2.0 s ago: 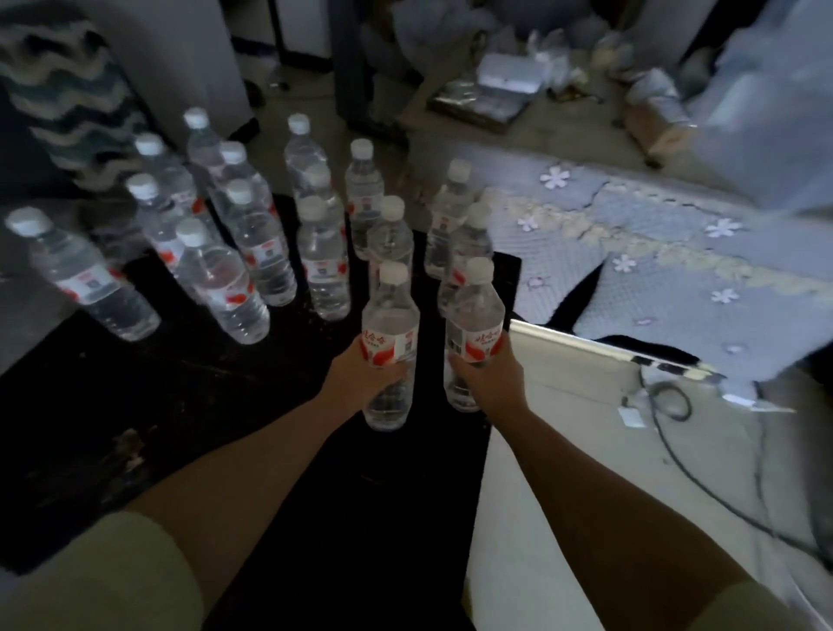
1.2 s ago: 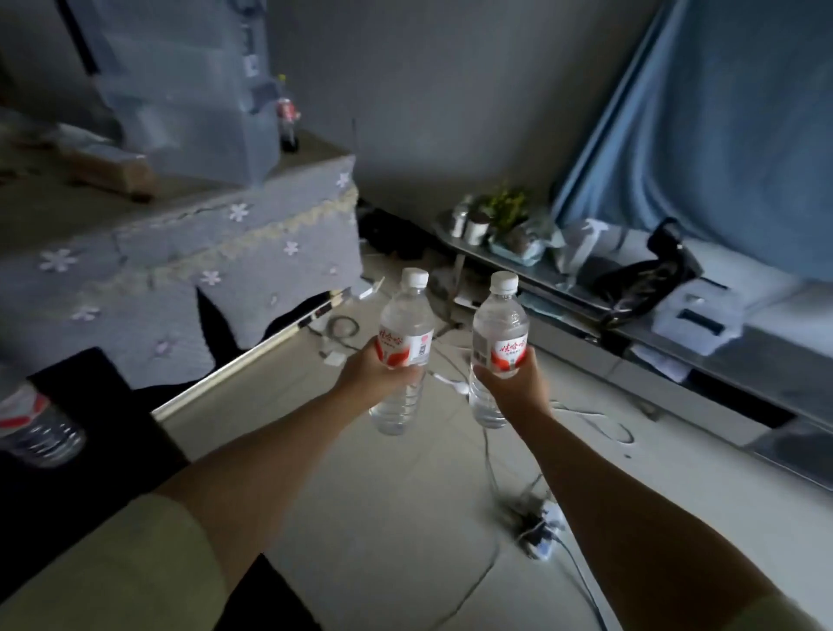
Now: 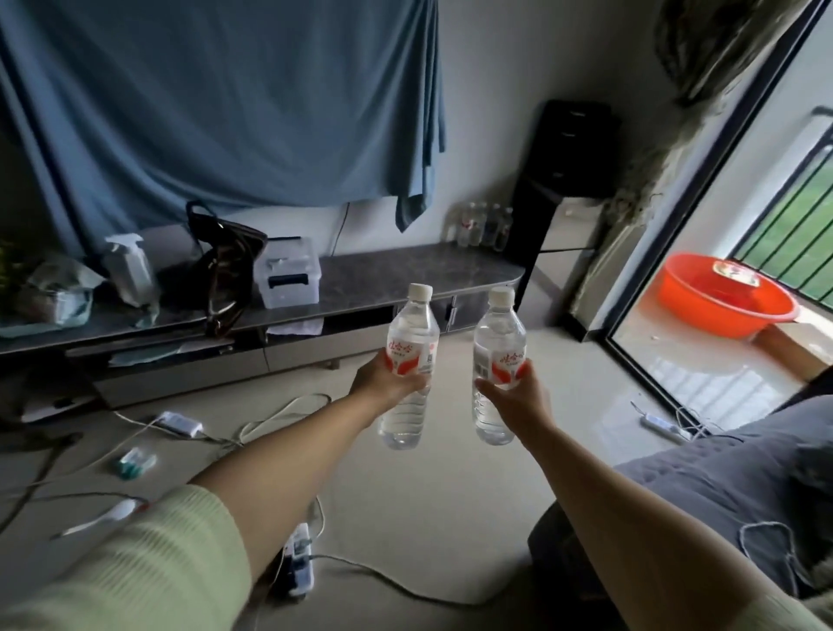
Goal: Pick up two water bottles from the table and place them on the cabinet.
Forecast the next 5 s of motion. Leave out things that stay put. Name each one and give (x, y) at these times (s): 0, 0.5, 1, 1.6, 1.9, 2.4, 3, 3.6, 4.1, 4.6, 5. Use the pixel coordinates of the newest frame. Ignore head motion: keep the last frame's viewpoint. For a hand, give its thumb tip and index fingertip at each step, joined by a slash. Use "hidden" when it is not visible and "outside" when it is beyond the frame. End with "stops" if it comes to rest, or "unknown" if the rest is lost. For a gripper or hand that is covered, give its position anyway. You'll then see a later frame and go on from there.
clear water bottle with red label: (410, 366) (450, 300) (508, 253) (508, 224) (495, 205) (499, 206) (494, 228) (494, 242) stops
clear water bottle with red label: (498, 366) (523, 314) (571, 260) (559, 231) (544, 213) (535, 210) (519, 232) stops
left hand: (432, 381)/(417, 365) (464, 307)/(456, 298) (521, 264)/(515, 258) (521, 230)/(512, 228) (507, 207)/(497, 207) (509, 206)/(498, 207) (503, 227)/(491, 234) (500, 243)/(488, 240) (505, 212)/(493, 207) (498, 155)/(492, 152) (489, 138)/(480, 134)
right hand: (476, 383)/(501, 369) (504, 320)/(524, 316) (557, 267)/(572, 264) (548, 234)/(560, 233) (534, 214)/(545, 216) (526, 212)/(536, 213) (511, 233)/(520, 235) (506, 242)/(514, 245) (511, 215)/(526, 214) (515, 167)/(513, 164) (501, 152)/(496, 150)

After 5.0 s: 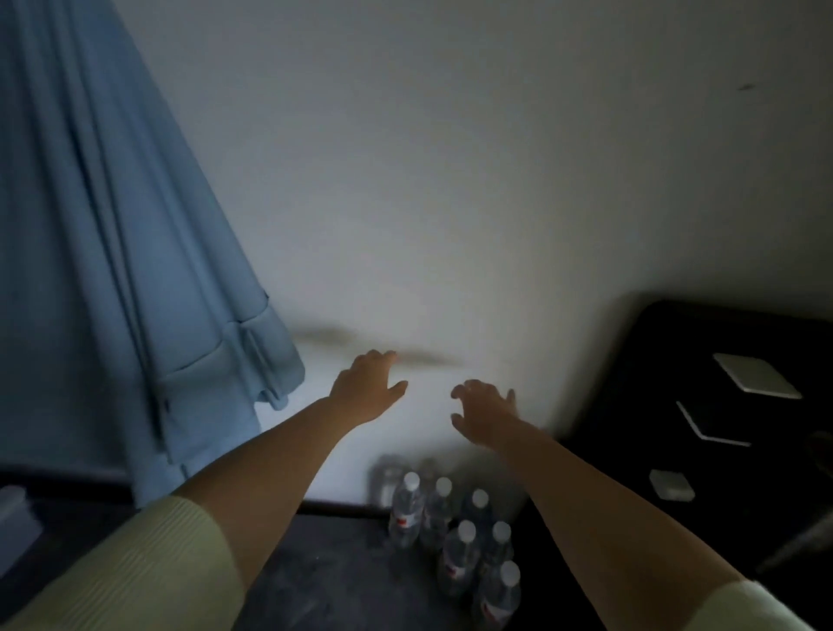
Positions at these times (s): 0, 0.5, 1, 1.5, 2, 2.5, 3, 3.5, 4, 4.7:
left hand: (406, 379)/(396, 354) (263, 486)/(237, 452) unknown
right hand: (453, 412)/(453, 392) (333, 491)/(328, 459) unknown

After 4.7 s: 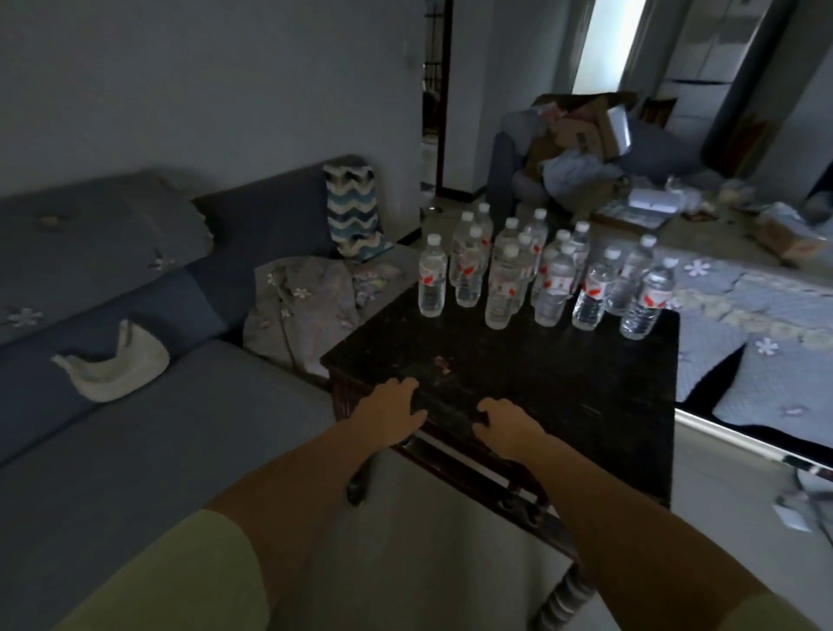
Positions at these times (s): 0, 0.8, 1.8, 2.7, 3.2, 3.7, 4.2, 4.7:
clear water bottle with red label: (432, 277) (432, 277) (466, 276) (629, 391) outside outside hidden hidden
clear water bottle with red label: (502, 289) (502, 289) (517, 296) (686, 515) outside outside hidden hidden
left hand: (424, 411)/(414, 384) (439, 296)/(412, 285) (472, 284)/(473, 269) (631, 414)/(655, 388) outside outside unknown
right hand: (473, 424)/(480, 413) (489, 309)/(511, 308) (501, 297)/(531, 300) (646, 480)/(719, 544) outside outside unknown

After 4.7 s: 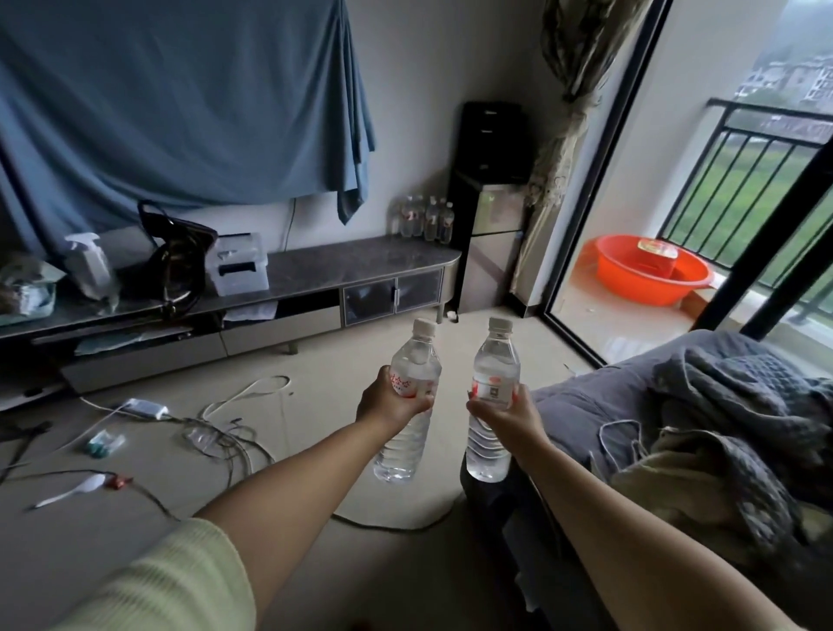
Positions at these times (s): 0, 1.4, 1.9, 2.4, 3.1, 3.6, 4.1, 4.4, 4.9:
clear water bottle with red label: (407, 399) (419, 242) (406, 213) (408, 207) (420, 215) (420, 222) stops
clear water bottle with red label: (492, 399) (473, 234) (452, 219) (447, 211) (443, 224) stops
left hand: (435, 398)/(406, 376) (433, 239)/(419, 240) (419, 210)/(407, 210) (418, 207)/(410, 205) (427, 214)/(418, 216) (426, 222)/(416, 221) (424, 222)/(413, 222) (422, 193)/(412, 194) (427, 150)/(424, 148)
right hand: (466, 409)/(480, 396) (462, 235)/(468, 233) (440, 214)/(448, 220) (437, 205)/(446, 211) (435, 220)/(445, 223) (432, 229)/(443, 231) (434, 227)/(438, 225) (437, 202)/(448, 206) (436, 159)/(441, 160)

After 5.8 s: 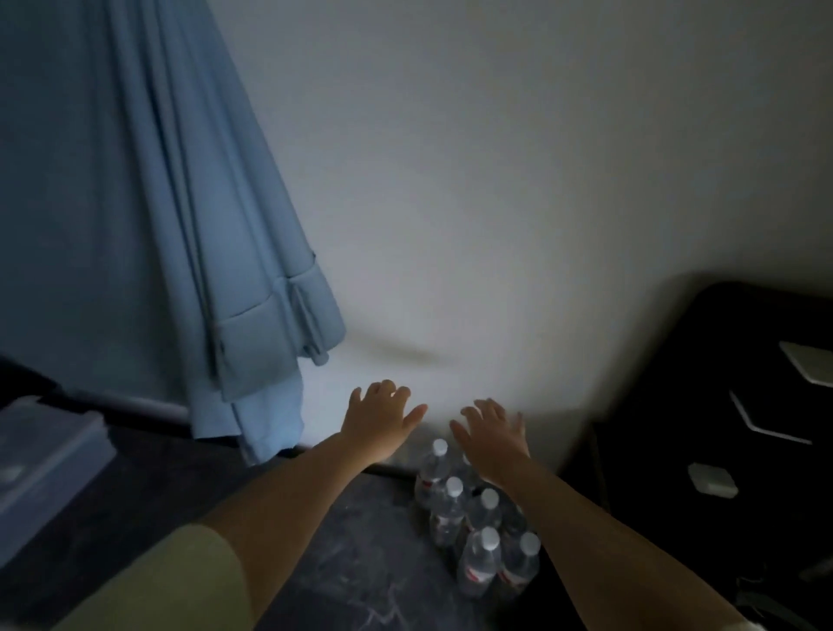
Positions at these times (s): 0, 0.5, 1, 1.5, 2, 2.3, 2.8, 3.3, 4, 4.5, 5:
left hand: (420, 405)/(405, 390) (70, 587)/(33, 566) unknown
right hand: (455, 421)/(463, 406) (207, 526)/(210, 497) unknown

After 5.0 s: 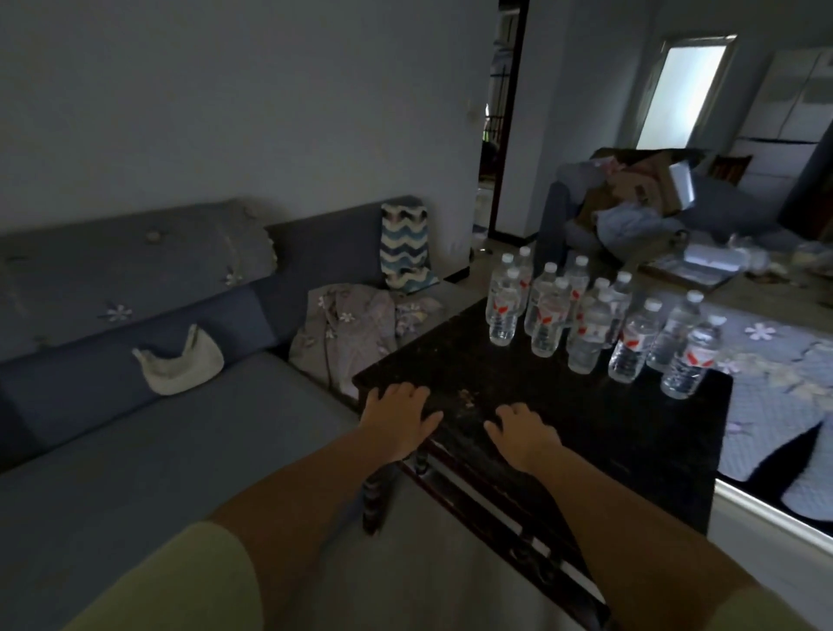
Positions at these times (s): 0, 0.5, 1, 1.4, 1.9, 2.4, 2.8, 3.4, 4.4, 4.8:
clear water bottle with red label: (505, 310) (505, 310) (505, 310) (505, 310) (507, 312) (505, 327) (545, 331) (645, 434) outside hidden
clear water bottle with red label: (549, 320) (549, 320) (549, 320) (549, 320) (552, 322) (547, 343) (589, 366) (676, 542) hidden hidden
left hand: (438, 409)/(425, 391) (450, 339)/(443, 331) (482, 339)/(476, 327) (515, 319)/(499, 307) (516, 319)/(502, 312) (510, 336)/(507, 329) (544, 342)/(551, 334) (628, 455)/(658, 451) outside unknown
right hand: (486, 420)/(496, 411) (500, 363)/(514, 365) (515, 355)/(534, 356) (531, 323)/(558, 327) (532, 326)/(559, 327) (530, 347)/(557, 350) (564, 366)/(599, 379) (638, 511)/(691, 573) unknown

